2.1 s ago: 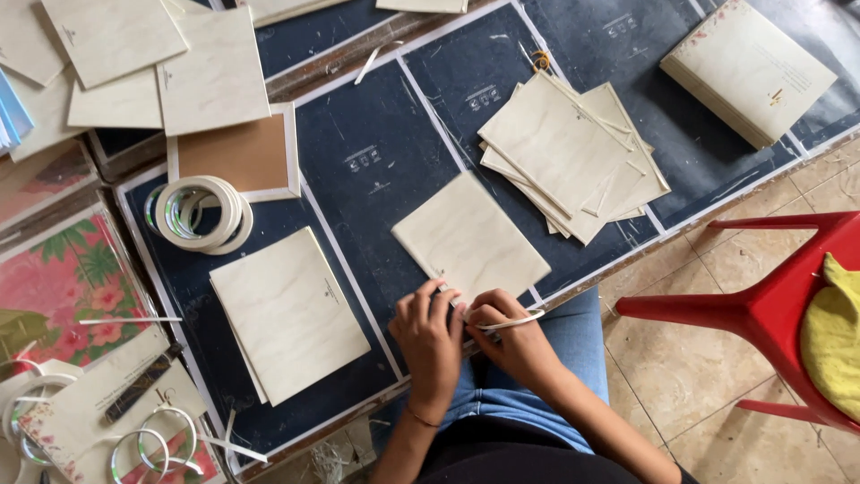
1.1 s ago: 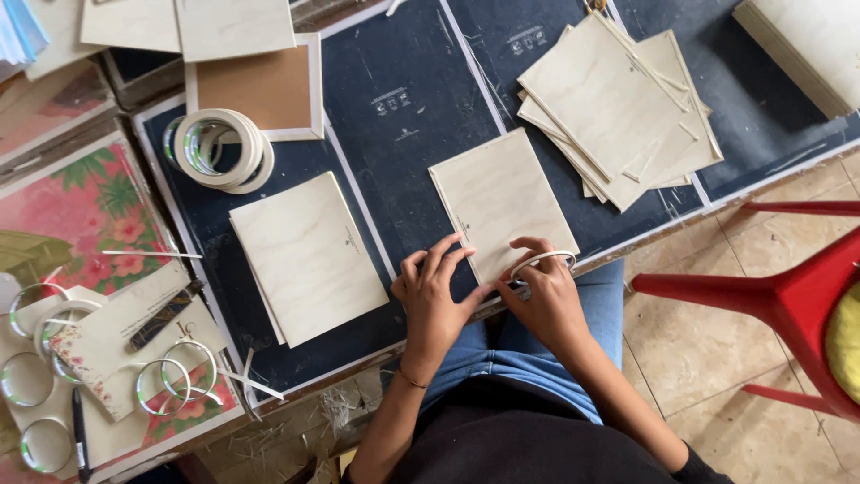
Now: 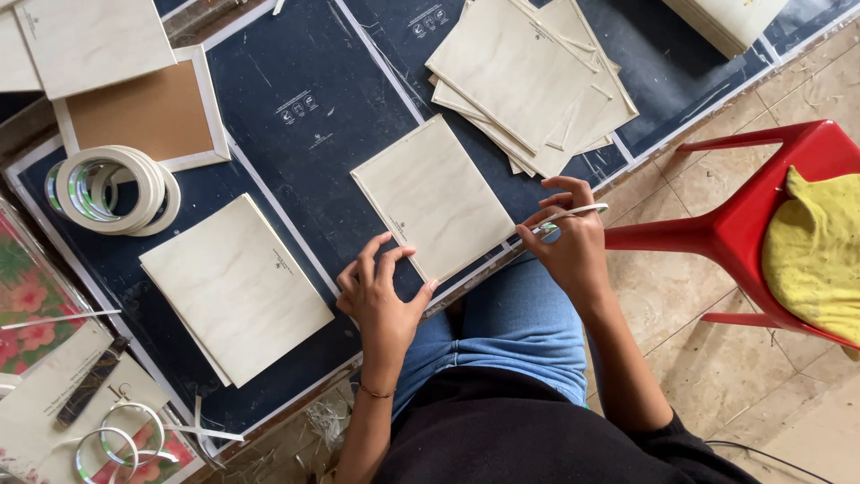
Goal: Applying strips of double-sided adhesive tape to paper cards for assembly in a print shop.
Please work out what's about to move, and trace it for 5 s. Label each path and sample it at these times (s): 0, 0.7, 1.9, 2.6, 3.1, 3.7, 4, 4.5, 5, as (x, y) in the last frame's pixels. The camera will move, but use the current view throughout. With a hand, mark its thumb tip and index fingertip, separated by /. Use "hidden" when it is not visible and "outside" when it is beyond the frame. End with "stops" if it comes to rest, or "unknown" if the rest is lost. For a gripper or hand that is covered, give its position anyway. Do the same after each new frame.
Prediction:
cream marbled paper card: (433, 199) (439, 190) (428, 195) (428, 197) (427, 196) (383, 203) stops
thin white double-sided tape roll: (567, 218) (507, 244) (479, 246) (507, 211) (547, 153) (493, 228) (488, 228) (501, 258) (506, 254)
left hand: (434, 288)/(412, 257) (396, 260)/(385, 244) (427, 285)/(400, 264) (433, 283)/(398, 265) (434, 282)/(404, 265) (394, 264)/(377, 239) (439, 243)/(429, 212) (447, 244)/(423, 210) (445, 247)/(421, 205)
right hand: (518, 229)/(526, 228) (475, 262)/(479, 265) (435, 272)/(443, 265) (460, 234)/(465, 226) (506, 180)/(511, 175) (457, 243)/(461, 238) (454, 238)/(453, 235) (462, 249)/(466, 253) (458, 232)/(462, 235)

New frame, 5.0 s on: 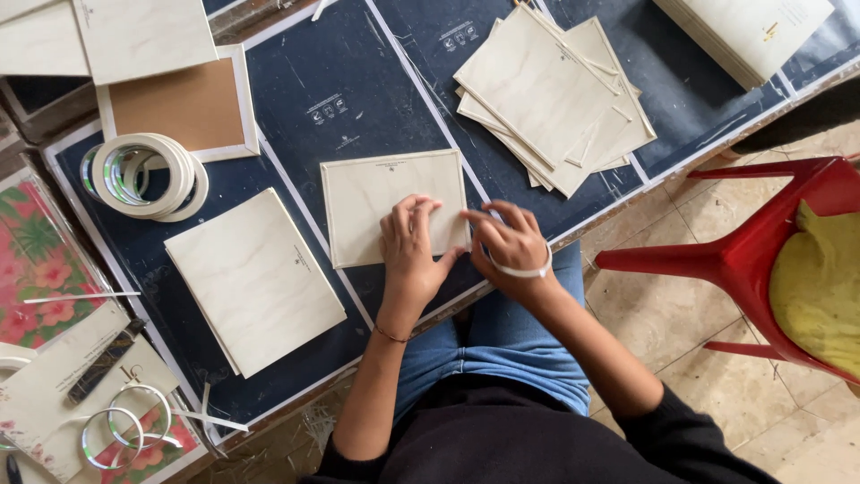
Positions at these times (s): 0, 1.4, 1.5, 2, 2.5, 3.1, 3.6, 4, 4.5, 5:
cream marbled paper card: (395, 208) (509, 197) (556, 136) (559, 123) stops
cream marbled paper card: (255, 281) (255, 281) (255, 281) (287, 267) (421, 226) (420, 225) (422, 223) (424, 227) (437, 218) (448, 214)
thin white double-sided tape roll: (520, 263) (654, 226) (691, 183) (627, 195) (553, 265) (479, 304) (485, 314) (558, 254) (534, 275) (482, 303)
left hand: (459, 253)/(439, 211) (425, 300)/(406, 250) (371, 304)/(302, 261) (324, 321)/(324, 303) (507, 282)/(489, 248) (413, 307)/(406, 290) (425, 315)/(407, 291) (423, 315)/(408, 293) (412, 296)/(397, 276) (426, 276)/(415, 260)
right hand: (474, 238)/(478, 242) (592, 212)/(640, 184) (630, 160)/(680, 129) (573, 162)/(602, 145) (502, 246)/(505, 238) (426, 312)/(434, 308) (435, 295)/(427, 279) (506, 257)/(514, 253) (495, 275)/(505, 275) (430, 300)/(424, 266)

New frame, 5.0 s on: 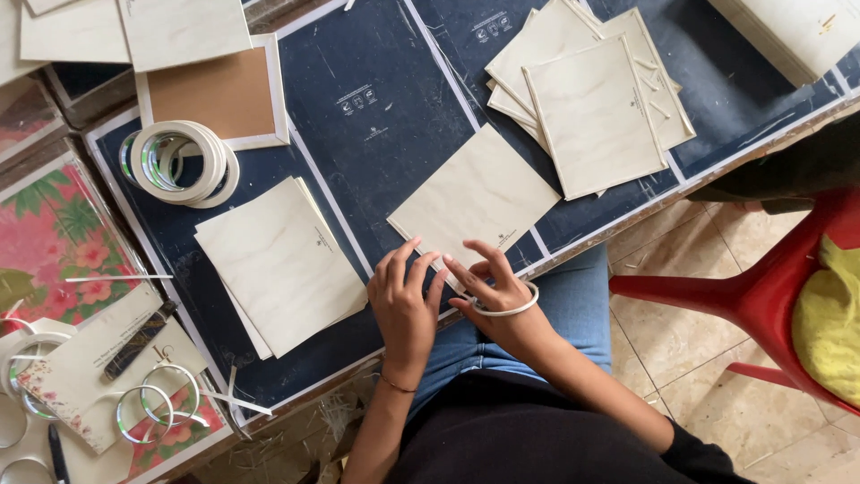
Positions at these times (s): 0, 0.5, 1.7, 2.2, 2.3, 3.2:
thin white double-sided tape roll: (505, 300) (527, 289) (503, 287) (609, 220) (617, 214) (576, 246)
left hand: (449, 270)/(438, 254) (458, 285)/(435, 255) (441, 291)/(416, 255) (441, 295)/(416, 253) (442, 296)/(416, 252) (437, 256)/(429, 236)
right hand: (452, 294)/(448, 260) (471, 278)/(476, 277) (452, 283)/(454, 279) (549, 225)/(559, 218) (557, 222)/(564, 217) (537, 256)/(542, 257)

